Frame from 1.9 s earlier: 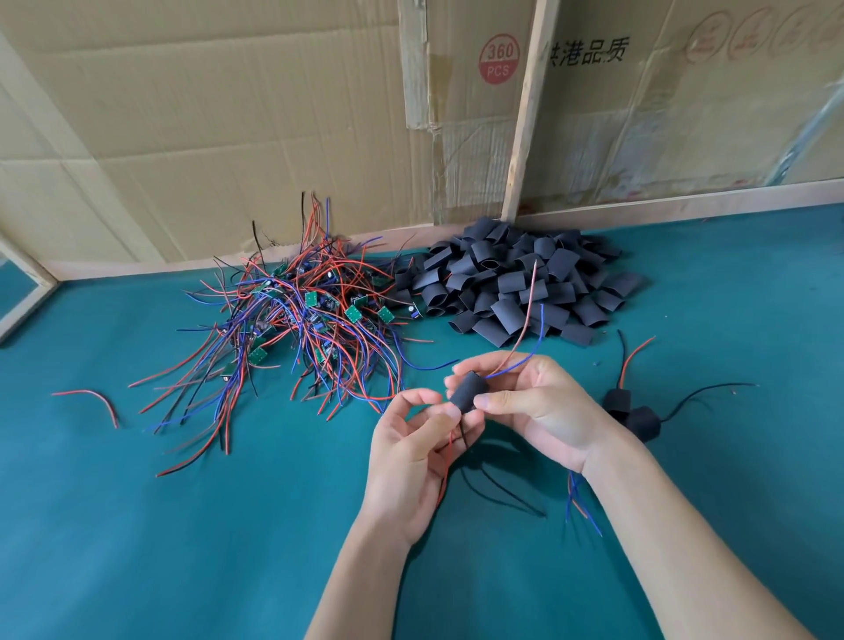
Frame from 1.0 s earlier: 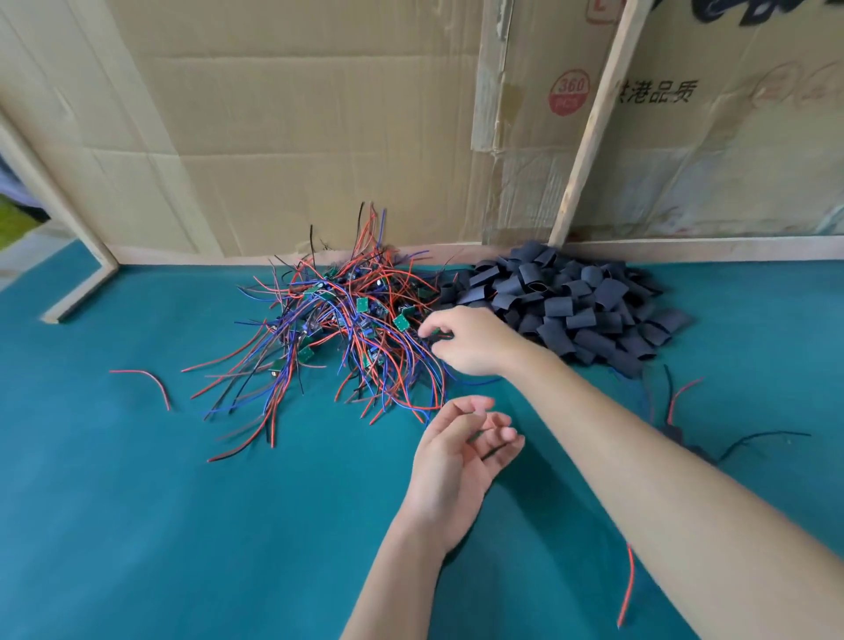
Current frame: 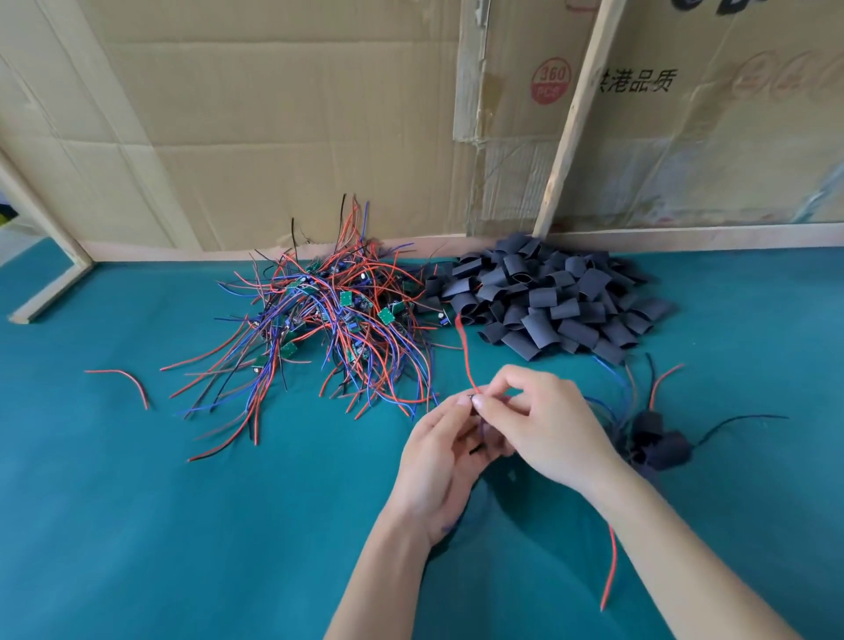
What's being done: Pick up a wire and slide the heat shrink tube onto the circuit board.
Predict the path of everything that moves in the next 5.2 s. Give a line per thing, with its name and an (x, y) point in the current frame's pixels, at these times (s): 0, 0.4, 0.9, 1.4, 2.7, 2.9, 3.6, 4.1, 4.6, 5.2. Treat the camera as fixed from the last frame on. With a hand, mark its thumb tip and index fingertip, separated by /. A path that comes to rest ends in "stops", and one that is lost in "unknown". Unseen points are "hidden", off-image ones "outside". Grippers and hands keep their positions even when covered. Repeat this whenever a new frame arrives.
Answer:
circuit board with red and blue wires: (477, 406) (483, 414) (488, 415) (496, 423) (494, 408) (494, 402) (609, 435) hidden hidden hidden
black heat shrink tube: hidden (541, 324) (553, 290) (521, 262) (518, 384) (503, 390) (609, 435) hidden hidden hidden
circuit board with red, blue and brown wires: hidden hidden hidden hidden hidden hidden hidden (390, 315) (393, 323) (463, 420)
left hand: (475, 399)/(502, 396) (471, 410)/(498, 397) (479, 411)/(507, 398) (488, 419)/(519, 408) (479, 416)/(481, 412) (478, 414)/(476, 412) (494, 420)/(491, 412) (480, 423)/(485, 413) (479, 423)/(483, 409) (463, 392)/(492, 396)
right hand: (479, 399)/(490, 414) (530, 328)/(548, 320) (542, 295)/(560, 284) (517, 253)/(522, 252) (513, 385)/(519, 374) (504, 400)/(502, 380) (578, 438)/(593, 434) (415, 369)/(407, 368) (445, 348)/(434, 348) (521, 463)/(500, 476)

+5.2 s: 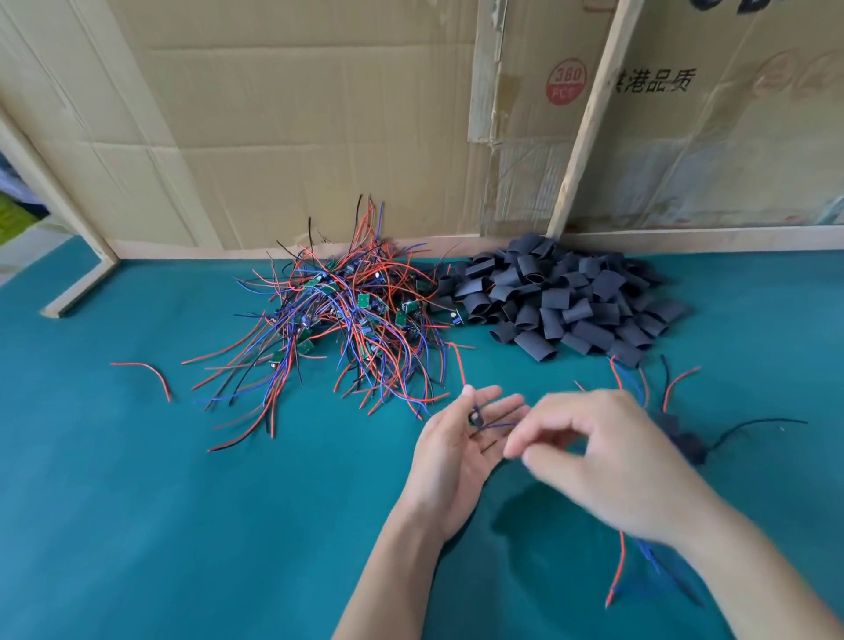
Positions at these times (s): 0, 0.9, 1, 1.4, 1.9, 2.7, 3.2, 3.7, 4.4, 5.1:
circuit board with red, blue and brown wires: (475, 417) (482, 446) (480, 448) (480, 450) (480, 447) (487, 440) (513, 411) (509, 404) (550, 381) (565, 426)
black heat shrink tube: hidden (545, 340) (552, 341) (573, 344) (532, 365) (489, 419) (521, 385) (513, 387) (550, 379) (564, 424)
left hand: (475, 389)/(504, 395) (498, 398)/(529, 393) (499, 398)/(530, 393) (501, 401)/(532, 397) (499, 398)/(533, 428) (468, 378)/(519, 406) (507, 421)/(505, 420) (514, 429)/(500, 417) (508, 402)/(498, 421) (481, 404)/(486, 404)
right hand: (532, 460)/(511, 471) (530, 344)/(551, 337) (543, 331)/(555, 324) (580, 335)/(580, 338) (537, 348)/(534, 357) (492, 416)/(494, 407) (523, 385)/(528, 377) (512, 381)/(510, 377) (541, 375)/(551, 381) (427, 315)/(402, 287)

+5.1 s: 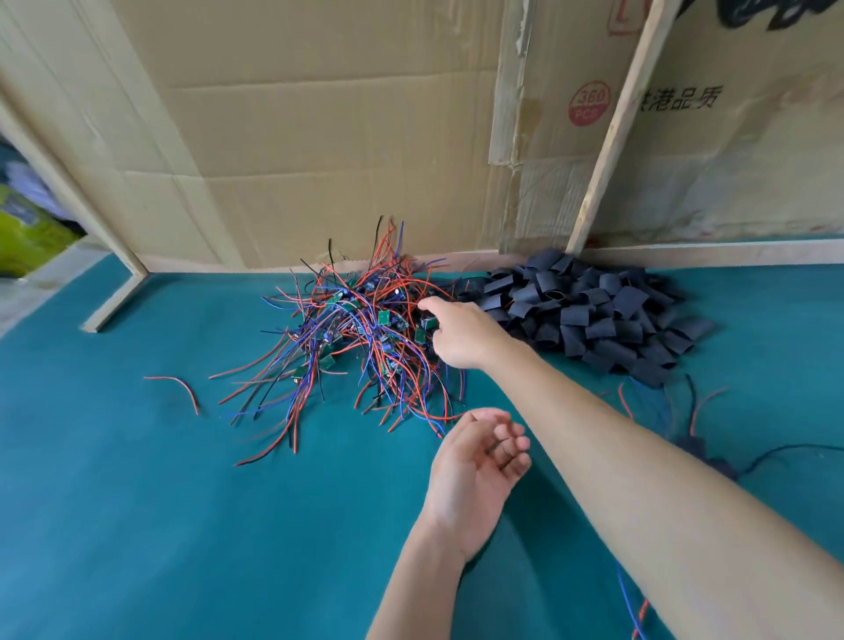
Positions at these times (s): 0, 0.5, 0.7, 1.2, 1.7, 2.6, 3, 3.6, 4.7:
circuit board with red, blue and brown wires: (589, 448) (601, 482) stops
black heat shrink tube: (590, 447) (602, 483) stops
circuit board with red and black wires: (430, 325) (476, 364) (497, 422) (498, 448) (496, 447) (504, 458) (518, 473) (524, 477) (528, 482)
black heat shrink tube: (528, 349) (528, 349) (528, 349) (528, 349) (530, 362) (518, 427) (605, 369) (619, 355) (622, 369)
left hand: (502, 423)/(507, 422) (500, 415)/(513, 411) (495, 407)/(520, 406) (498, 417)/(525, 410) (494, 414)/(517, 405) (509, 420)/(528, 422) (535, 432)/(557, 449) (548, 439)/(570, 458) (556, 446)/(565, 495)
right hand: (446, 331)/(421, 303) (478, 354)/(474, 359) (494, 415)/(503, 410) (530, 364)/(526, 339) (546, 360)/(533, 360) (525, 433)/(503, 413) (611, 368)/(607, 356) (629, 357)/(619, 337) (629, 365)/(628, 348)

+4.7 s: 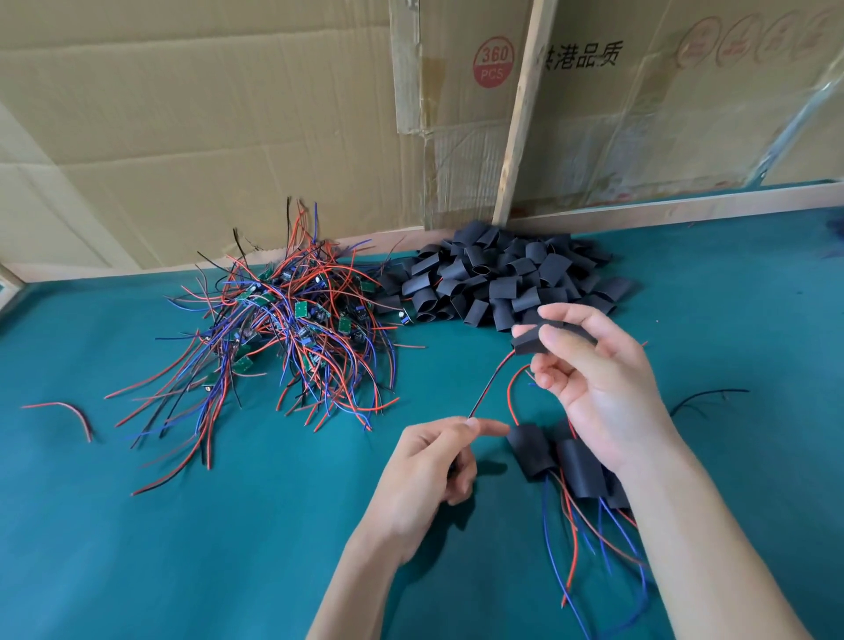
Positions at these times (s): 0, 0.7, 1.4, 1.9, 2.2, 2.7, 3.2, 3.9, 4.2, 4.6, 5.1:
circuit board with red and black wires: (452, 467) (453, 461) (463, 431) (457, 439) (463, 425) (463, 422) (463, 418) (547, 453) (498, 479) stops
black heat shrink tube: (533, 340) (473, 406) (471, 412) (469, 417) (476, 403) (479, 402) (468, 414) (547, 453) (498, 479) stops
circuit board with brownish and black wires: (404, 317) (404, 317) (404, 317) (404, 317) (404, 317) (404, 317) (404, 317) (404, 317) (404, 317) (416, 342) (439, 388)
left hand: (477, 426)/(490, 475) (457, 448)/(482, 408) (465, 437)/(453, 397) (463, 443)/(451, 391) (460, 436)/(458, 429) (460, 434)/(465, 420) (456, 424)/(453, 426) (462, 436)/(457, 433) (452, 447)/(461, 438) (447, 453)/(462, 440) (427, 403)/(444, 392)
right hand: (541, 334)/(542, 317) (467, 396)/(481, 369) (470, 407)/(477, 374) (470, 407)/(472, 379) (479, 393)/(485, 367) (481, 389)/(487, 366) (467, 398)/(472, 376) (520, 414)/(541, 436) (468, 316)/(482, 314) (402, 339)/(400, 332) (444, 382)/(433, 383)

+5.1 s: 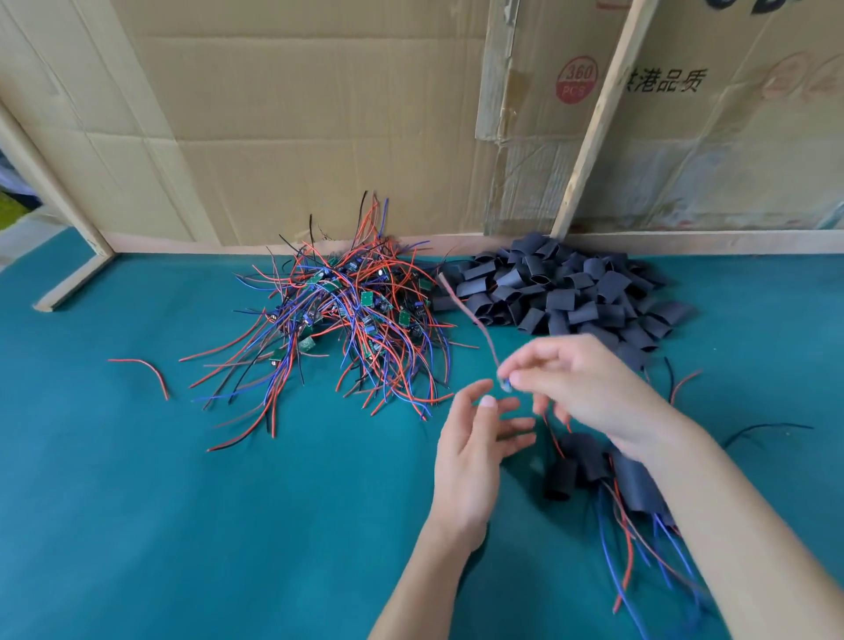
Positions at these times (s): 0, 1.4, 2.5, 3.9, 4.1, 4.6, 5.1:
circuit board with brownish and black wires: (506, 385) (512, 435) (568, 457) (537, 419) (539, 440) (538, 459) (538, 459)
black heat shrink tube: hidden (561, 362) (639, 346) (538, 412) (539, 440) (538, 459) (538, 459)
left hand: (489, 399)/(505, 391) (522, 424)/(539, 396) (560, 457)/(579, 425) (530, 431)/(538, 422) (507, 443)/(520, 415) (500, 446)/(520, 432) (500, 448)/(522, 440)
right hand: (512, 380)/(500, 380) (564, 377)/(567, 351) (642, 337)/(650, 338) (525, 396)/(541, 398) (521, 415)/(544, 425) (445, 355)/(466, 355) (458, 360)/(461, 353)

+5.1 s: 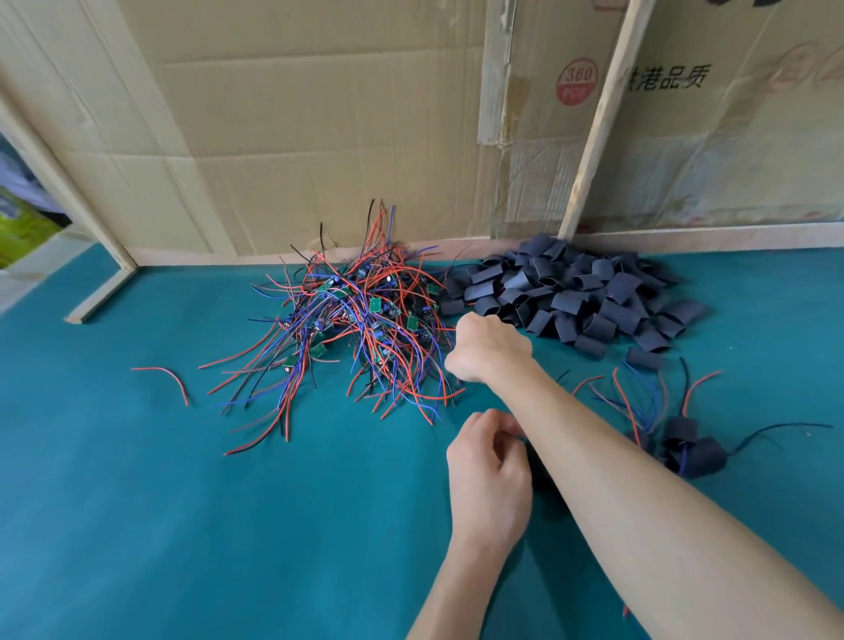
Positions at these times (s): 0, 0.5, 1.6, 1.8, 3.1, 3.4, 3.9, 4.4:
circuit board with red, black and blue wires: (413, 323) (449, 326) (495, 416) (493, 428) (491, 428) (491, 426) (496, 435) (496, 435)
black heat shrink tube: hidden hidden (594, 342) (592, 343) (579, 328) (575, 328) (595, 309) (589, 329)
left hand: (507, 451)/(528, 443) (501, 439)/(519, 425) (497, 417)/(509, 417) (505, 414)/(517, 429) (495, 417)/(523, 419) (493, 418)/(522, 420) (505, 421)/(529, 429) (509, 420)/(533, 425)
right hand: (465, 363)/(468, 357) (489, 347)/(512, 366) (594, 354)/(591, 343) (579, 356)/(596, 342) (575, 314)/(574, 331) (576, 314)/(568, 334) (598, 291)/(603, 307) (580, 325)/(587, 323)

